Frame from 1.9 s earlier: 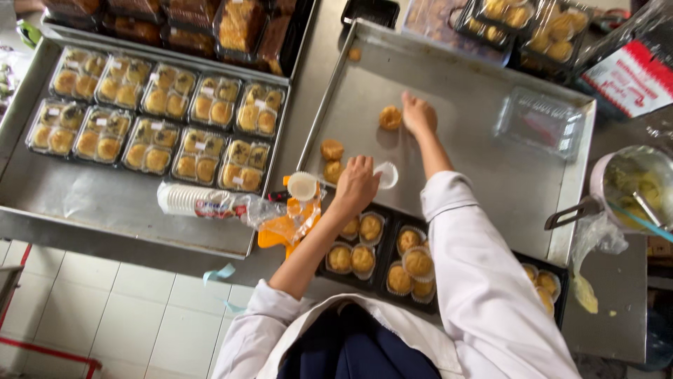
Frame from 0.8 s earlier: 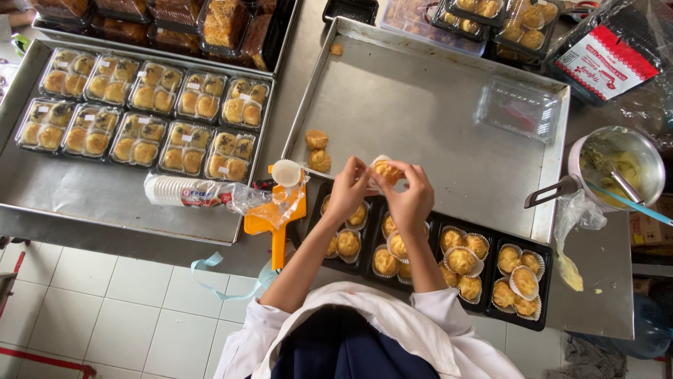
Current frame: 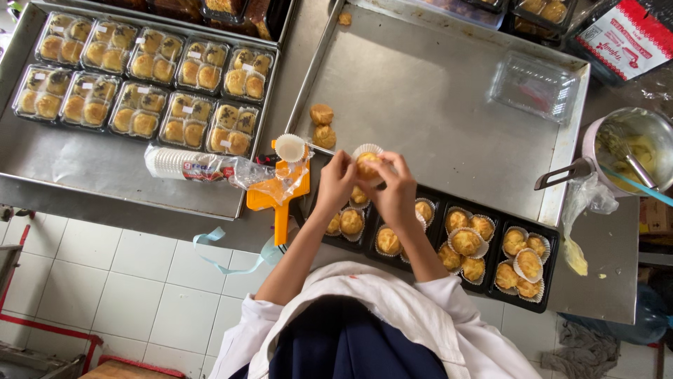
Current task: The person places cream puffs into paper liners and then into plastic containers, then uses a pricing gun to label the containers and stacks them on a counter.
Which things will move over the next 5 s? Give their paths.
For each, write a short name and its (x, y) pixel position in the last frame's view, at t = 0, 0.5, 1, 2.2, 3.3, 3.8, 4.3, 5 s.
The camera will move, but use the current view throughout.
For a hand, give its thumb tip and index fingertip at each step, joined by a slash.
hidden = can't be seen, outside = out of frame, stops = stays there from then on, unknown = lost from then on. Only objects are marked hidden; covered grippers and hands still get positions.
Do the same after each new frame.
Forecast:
golden cream puff: (368, 165) (350, 197) (371, 197) stops
white paper liner: (368, 163) (350, 195) hidden (333, 192) stops
black container of cream puffs: (524, 263) (524, 263) (524, 263) (524, 263) (516, 264) (525, 279) (532, 304) (538, 310)
clear plastic lid: (534, 85) (534, 85) (534, 85) (577, 141) (515, 261) (523, 277) (530, 303) (536, 310)
left hand: (353, 164)/(354, 168) (343, 206)/(339, 203) (409, 170)/(409, 163) (546, 138)/(543, 139) (480, 289)/(485, 295) (502, 303)/(500, 308) (514, 264)/(510, 274) (510, 262)/(503, 276)
right hand: (358, 177)/(367, 161) (349, 212)/(345, 194) (427, 333)/(403, 315) (593, 275)/(628, 255) (542, 271)/(542, 279) (566, 287)/(539, 283) (570, 317)/(549, 322) (594, 275)/(577, 286)

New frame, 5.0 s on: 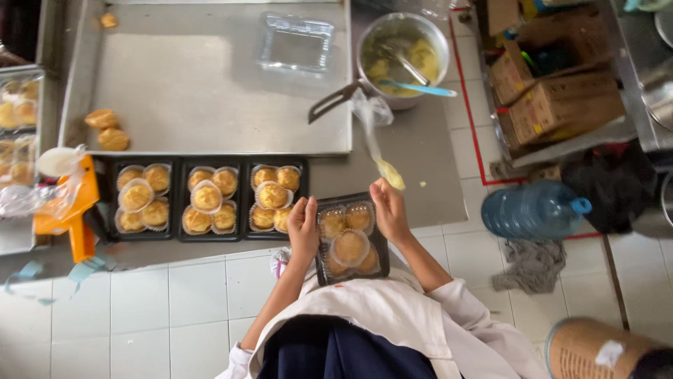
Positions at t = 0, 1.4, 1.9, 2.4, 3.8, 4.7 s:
black container of cream puffs: (350, 238) outside outside outside (112, 65) (144, 81)
clear plastic lid: (350, 238) outside outside outside (100, 62) (135, 81)
small purple stapler: hidden hidden hidden hidden (157, 125) (198, 142)
left hand: (312, 200)/(312, 216) outside outside outside outside/(30, 62) (52, 50)/(86, 72)
right hand: (375, 186)/(378, 202) (56, 163)/(82, 188) (100, 261)/(101, 257) (57, 273)/(58, 264) (153, 100)/(152, 119) (191, 118)/(193, 135)

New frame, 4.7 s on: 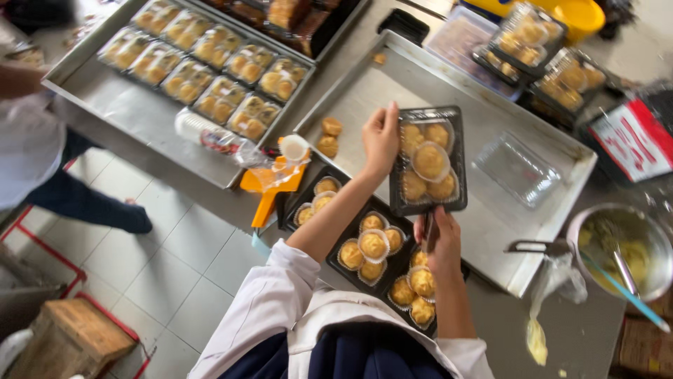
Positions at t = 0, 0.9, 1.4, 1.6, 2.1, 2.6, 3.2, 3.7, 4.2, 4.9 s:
black container of cream puffs: (428, 160) (397, 260) (466, 305) (508, 350) (507, 353) (498, 341) stops
clear plastic lid: (428, 160) (397, 260) (466, 305) (508, 350) (507, 353) (498, 341) stops
clear plastic lid: (517, 169) (517, 169) (517, 169) (517, 169) (517, 169) (500, 169) (517, 137) (442, 269) (442, 288) (421, 294)
small purple stapler: (429, 227) (476, 265) (555, 309) outside outside (532, 364) (567, 360) (490, 337) (468, 317) (451, 313)
left hand: (389, 104)/(390, 126) (472, 231)/(446, 231) (509, 255)/(493, 266) (525, 291)/(509, 296) (499, 196)/(508, 187) (491, 189)/(492, 187) (492, 141)/(495, 133) (414, 260)/(411, 261) (383, 311)/(388, 306) (389, 307)/(391, 305)
right hand: (442, 209)/(426, 217) (463, 279)/(443, 262) (540, 323)/(530, 301) (526, 368)/(546, 366) (517, 373)/outside (506, 346)/(540, 344) (560, 327)/(571, 334) (466, 313)/(474, 323) (453, 303)/(470, 314) (438, 308)/(452, 308)

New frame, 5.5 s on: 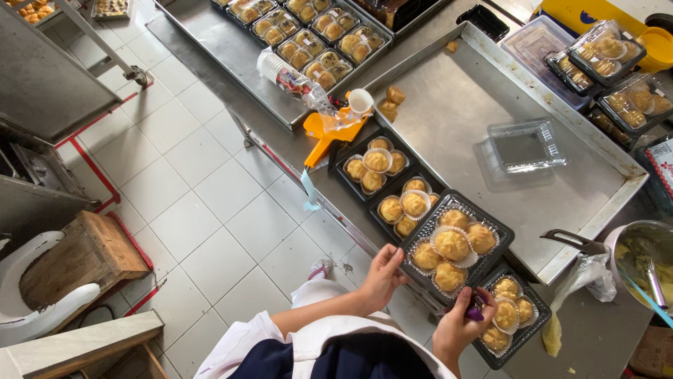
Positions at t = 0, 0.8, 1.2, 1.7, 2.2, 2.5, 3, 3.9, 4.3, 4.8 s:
black container of cream puffs: (454, 248) (397, 267) (399, 251) (397, 235) (408, 221) (414, 199) (410, 205) (410, 231) (399, 237) (409, 211)
clear plastic lid: (454, 246) (398, 267) (399, 252) (397, 236) (408, 221) (413, 200) (410, 205) (410, 231) (398, 238) (409, 211)
small purple stapler: (475, 307) (433, 323) (436, 303) (433, 293) (430, 289) (411, 272) (416, 270) (446, 285) (451, 283) (466, 276)
left hand: (399, 251)/(399, 258) (382, 207)/(391, 219) (385, 192)/(393, 205) (374, 172)/(382, 194) (370, 174)/(378, 184) (364, 163)/(374, 166) (362, 169)/(373, 173) (354, 208)/(355, 200) (363, 198)/(373, 209) (360, 186)/(363, 199)
right hand: (467, 289)/(476, 289) (420, 302)/(439, 300) (423, 287)/(440, 282) (419, 273)/(435, 274) (432, 273)/(439, 270) (402, 254)/(410, 256) (407, 256)/(430, 256) (447, 266)/(446, 264) (446, 260)/(446, 260) (460, 252)/(460, 253)

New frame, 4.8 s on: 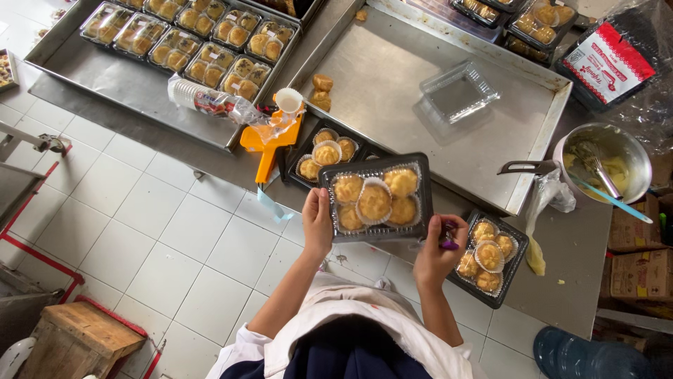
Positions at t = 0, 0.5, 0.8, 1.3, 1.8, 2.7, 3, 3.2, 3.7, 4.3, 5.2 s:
black container of cream puffs: (375, 198) (374, 193) (371, 204) (367, 272) (366, 270) (369, 264) (380, 206) (389, 189) (404, 180) (407, 222) (477, 258)
clear plastic lid: (375, 198) (374, 193) (371, 204) (367, 272) (366, 270) (369, 264) (380, 206) (389, 189) (404, 180) (407, 222) (477, 258)
small purple stapler: (448, 237) (446, 236) (440, 247) (429, 279) (428, 263) (436, 256) (450, 217) (451, 227) (459, 239) (448, 274) (540, 293)
left hand: (322, 191)/(330, 202) (322, 186)/(330, 196) (319, 196)/(334, 199) (322, 261)/(333, 263) (322, 253)/(327, 259) (334, 232)/(342, 237) (342, 174)/(348, 184) (352, 153)/(348, 170) (356, 154)/(368, 164) (373, 180)/(378, 188) (443, 281)/(442, 280)
right hand: (434, 217)/(436, 217) (431, 217)/(430, 220) (426, 233)/(428, 238) (414, 266)/(421, 259) (416, 245)/(417, 249) (423, 241)/(433, 241) (439, 198)/(441, 195) (438, 203)/(433, 205) (453, 216)/(447, 224) (449, 252)/(446, 243) (528, 276)/(535, 275)

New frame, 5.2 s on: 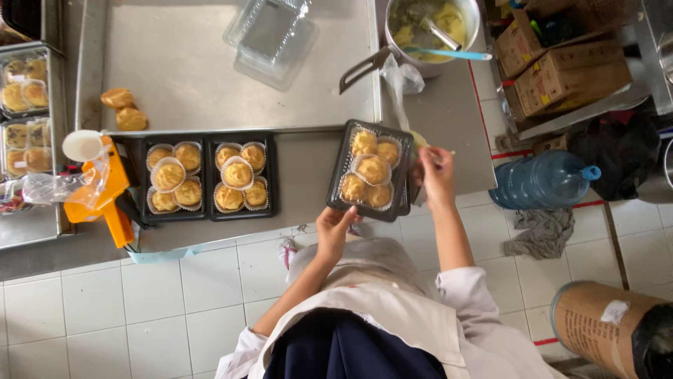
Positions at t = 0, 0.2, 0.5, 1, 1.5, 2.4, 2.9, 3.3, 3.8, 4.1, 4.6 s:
black container of cream puffs: (369, 169) (368, 166) (376, 167) (383, 169) (364, 175) (378, 168) (374, 166) (371, 164) (372, 156) stops
clear plastic lid: (369, 169) (368, 166) (376, 167) (383, 169) (364, 175) (378, 168) (374, 166) (371, 164) (372, 156) stops
small purple stapler: (435, 163) (411, 255) (390, 245) (390, 232) (427, 236) (425, 204) (423, 208) (426, 212) (425, 201) (422, 200) (419, 200)
left hand: (353, 210)/(353, 209) (357, 208)/(356, 207) (373, 213)/(372, 214) (379, 214)/(378, 221) (326, 194)/(329, 183) (341, 166)/(331, 174) (348, 204)/(353, 208) (346, 205)/(352, 204) (341, 197)/(336, 197) (338, 193)/(348, 193) (331, 186)/(348, 188)
right hand: (416, 156)/(426, 149) (423, 229)/(408, 234) (395, 235)/(381, 240) (397, 211)/(387, 226) (427, 212)/(416, 219) (418, 189)/(415, 190) (410, 195)/(407, 194) (413, 199)/(420, 195) (409, 194)/(409, 195) stops

